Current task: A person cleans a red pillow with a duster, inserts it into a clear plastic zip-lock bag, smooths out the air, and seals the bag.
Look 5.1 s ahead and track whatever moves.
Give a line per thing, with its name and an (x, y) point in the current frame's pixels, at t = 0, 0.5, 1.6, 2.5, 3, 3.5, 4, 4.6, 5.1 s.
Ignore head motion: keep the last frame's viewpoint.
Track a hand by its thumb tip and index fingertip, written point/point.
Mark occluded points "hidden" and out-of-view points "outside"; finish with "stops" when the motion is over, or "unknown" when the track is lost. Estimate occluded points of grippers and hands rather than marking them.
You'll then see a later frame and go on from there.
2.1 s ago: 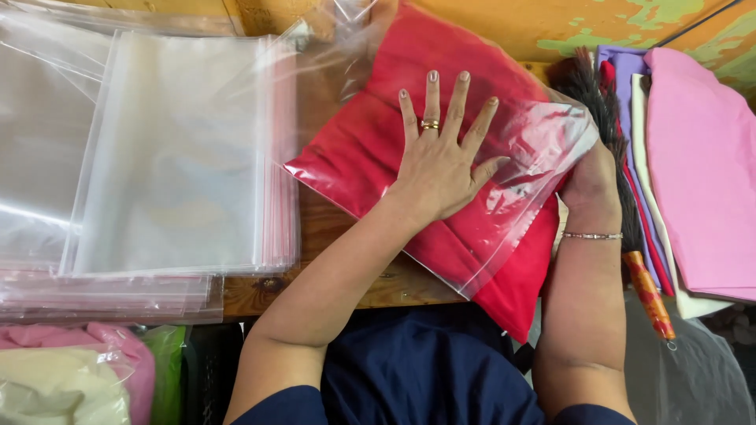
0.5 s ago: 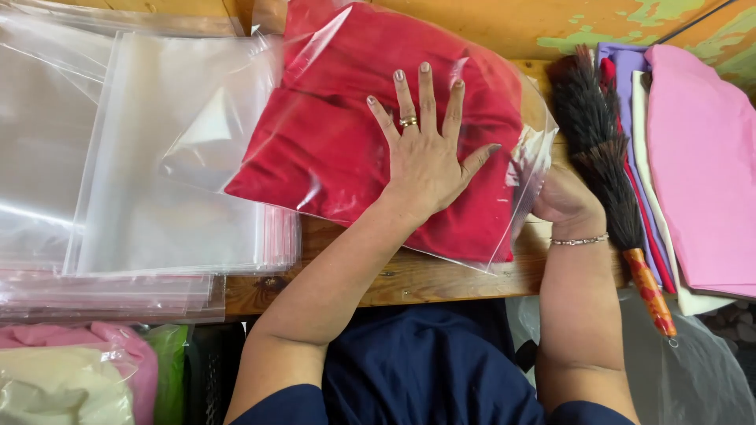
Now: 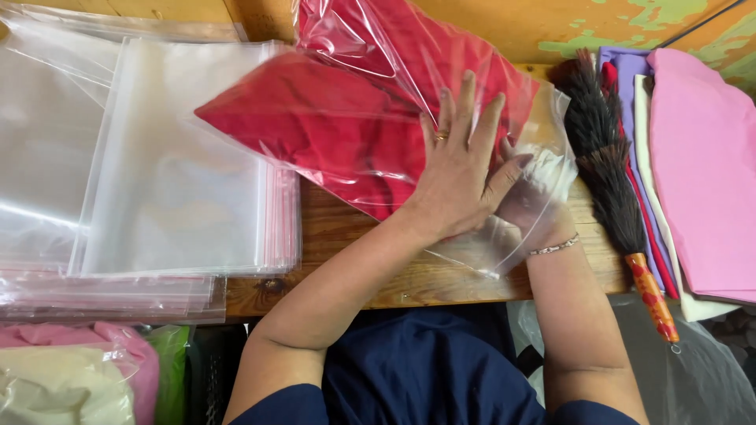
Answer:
red pillow: (372, 116) (364, 121) (403, 146) (406, 153) (409, 149) (401, 152) (392, 153) (392, 140) (400, 134)
clear plastic zip-lock bag: (390, 128) (388, 129) (430, 152) (426, 160) (430, 158) (416, 159) (409, 159) (409, 146) (415, 136)
left hand: (526, 161)/(500, 89) (519, 171)/(487, 108) (490, 159)/(447, 94) (519, 200)/(504, 132) (515, 196)/(501, 125) (482, 155)/(441, 94) (473, 149)/(433, 91) (449, 113)/(405, 69) (412, 138)/(366, 102)
right hand: (548, 146)/(505, 163) (537, 125)/(496, 112) (525, 163)/(526, 138) (543, 158)/(544, 143) (598, 125)/(595, 129) (549, 146)/(570, 105) (578, 128)/(562, 139) (546, 146)/(545, 142) (538, 225)/(542, 188)

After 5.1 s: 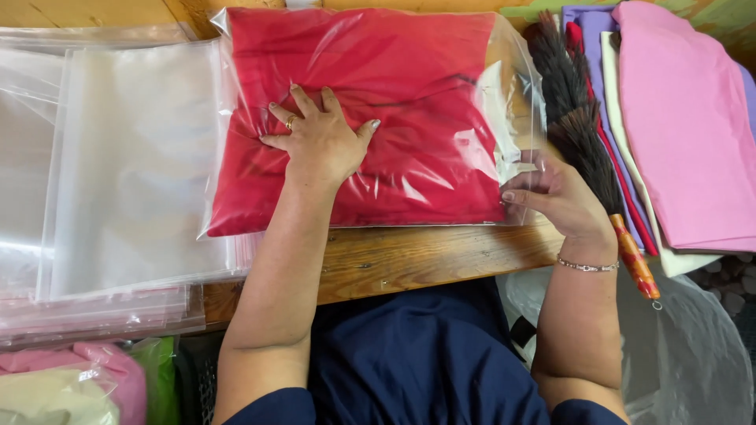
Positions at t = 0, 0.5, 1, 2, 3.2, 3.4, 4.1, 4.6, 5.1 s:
red pillow: (360, 122) (366, 153) (356, 160) (350, 160) (350, 155) (348, 155) (344, 166) stops
clear plastic zip-lock bag: (376, 122) (379, 153) (366, 159) (360, 159) (358, 154) (356, 153) (353, 165) stops
left hand: (372, 124)/(322, 92) (426, 125)/(401, 90) (473, 96)/(463, 49) (459, 103)/(451, 58) (451, 71)/(413, 24) (441, 84)/(417, 61) (462, 38)/(446, 45) (467, 15)/(464, 25) (473, 10)/(463, 19)
right hand: (509, 199)/(511, 161) (509, 200)/(509, 188) (509, 209)/(517, 199) (511, 220)/(526, 207) (510, 219)/(518, 206) (508, 219)/(514, 206) (507, 225)/(511, 216) (501, 227)/(506, 218) (501, 228)/(510, 229)

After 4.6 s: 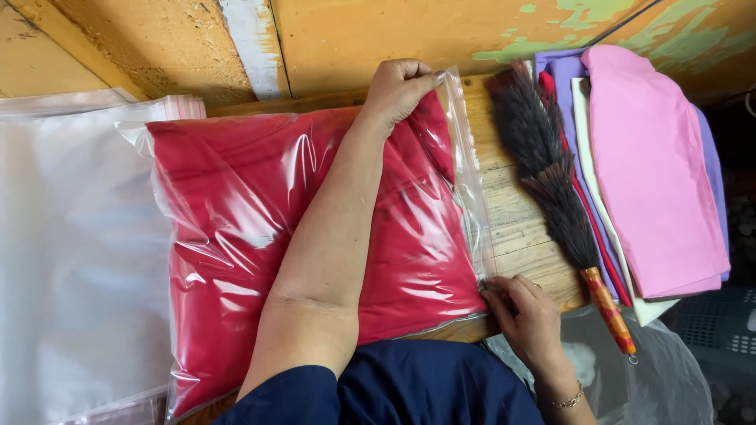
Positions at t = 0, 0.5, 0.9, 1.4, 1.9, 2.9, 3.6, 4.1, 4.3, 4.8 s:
left hand: (442, 76)/(440, 87) (448, 72)/(438, 81) (447, 66)/(442, 78) (452, 70)/(446, 74) (453, 71)/(447, 72) (461, 71)/(450, 80) (461, 93)/(448, 87) (457, 99)/(447, 90) (455, 94)/(439, 89) (443, 91)/(434, 85)
right hand: (485, 292)/(489, 282) (485, 294)/(495, 296) (512, 292)/(513, 262) (444, 86)/(442, 80) (443, 90)/(446, 91) (450, 95)/(450, 94) (458, 105)/(456, 100) (456, 119)/(460, 123) (453, 121)/(462, 137) (457, 134)/(469, 158)

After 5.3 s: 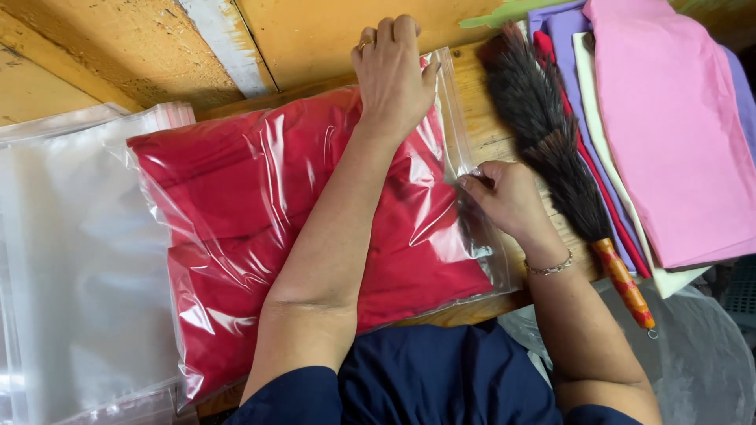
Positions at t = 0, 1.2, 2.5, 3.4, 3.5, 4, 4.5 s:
red pillow: (310, 224) (305, 252) (304, 249) (293, 241) stops
clear plastic zip-lock bag: (321, 221) (315, 248) (313, 245) (304, 238) stops
left hand: (434, 67)/(416, 37) (445, 181)/(431, 139) (440, 190)/(432, 151) (436, 172)/(418, 130) (427, 166)/(415, 123) (433, 173)/(412, 124) (434, 174)/(414, 125)
right hand: (462, 179)/(490, 196) (460, 219)/(474, 200) (488, 318)/(498, 315) (370, 343)/(381, 265) (363, 322)/(373, 248) stops

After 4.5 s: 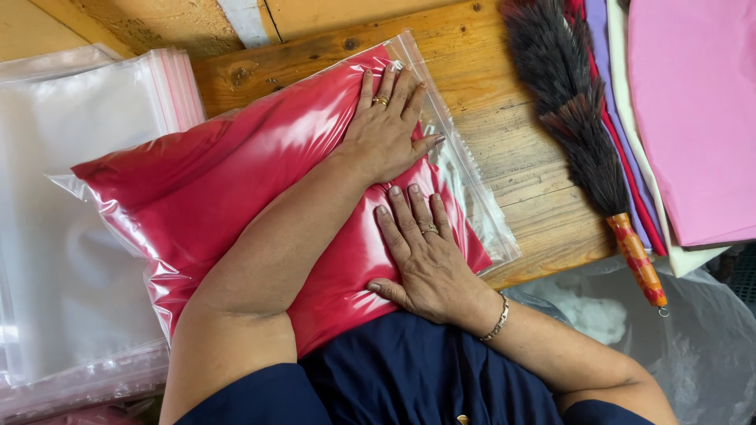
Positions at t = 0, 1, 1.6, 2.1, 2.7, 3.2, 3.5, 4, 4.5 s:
right hand: (366, 285)/(378, 210) (377, 282)/(379, 209) (404, 284)/(408, 215) (467, 231)/(469, 197) (488, 211)/(505, 206) (477, 208)/(490, 195) (485, 197)/(491, 211) (480, 202)/(476, 194) (482, 208)/(471, 185)

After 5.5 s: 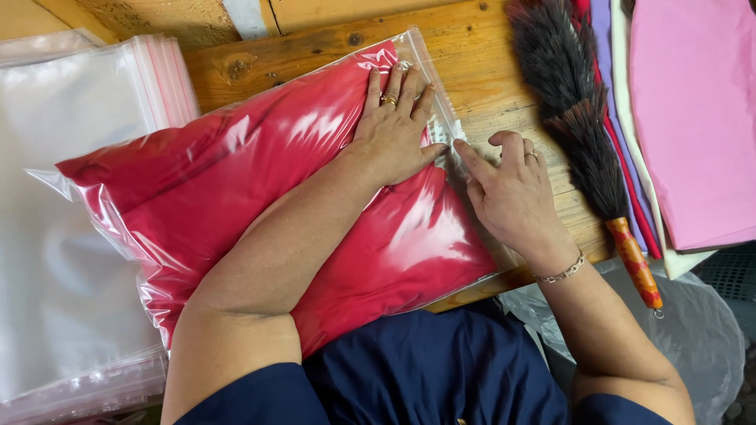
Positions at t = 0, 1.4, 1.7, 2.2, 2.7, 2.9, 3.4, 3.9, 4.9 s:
left hand: (449, 146)/(435, 84) (449, 148)/(445, 93) (451, 148)/(444, 93) (448, 148)/(466, 82) (435, 134)/(439, 129) (432, 134)/(438, 130) (434, 137)/(423, 91) (436, 139)/(421, 101) (410, 113)/(440, 97)
right hand: (474, 178)/(459, 142) (465, 157)/(489, 152) (458, 163)/(480, 147) (459, 147)/(461, 146) (462, 145)/(465, 148) (473, 143)/(471, 135) (457, 150)/(458, 144) (447, 150)/(452, 145) (451, 149)/(456, 153)

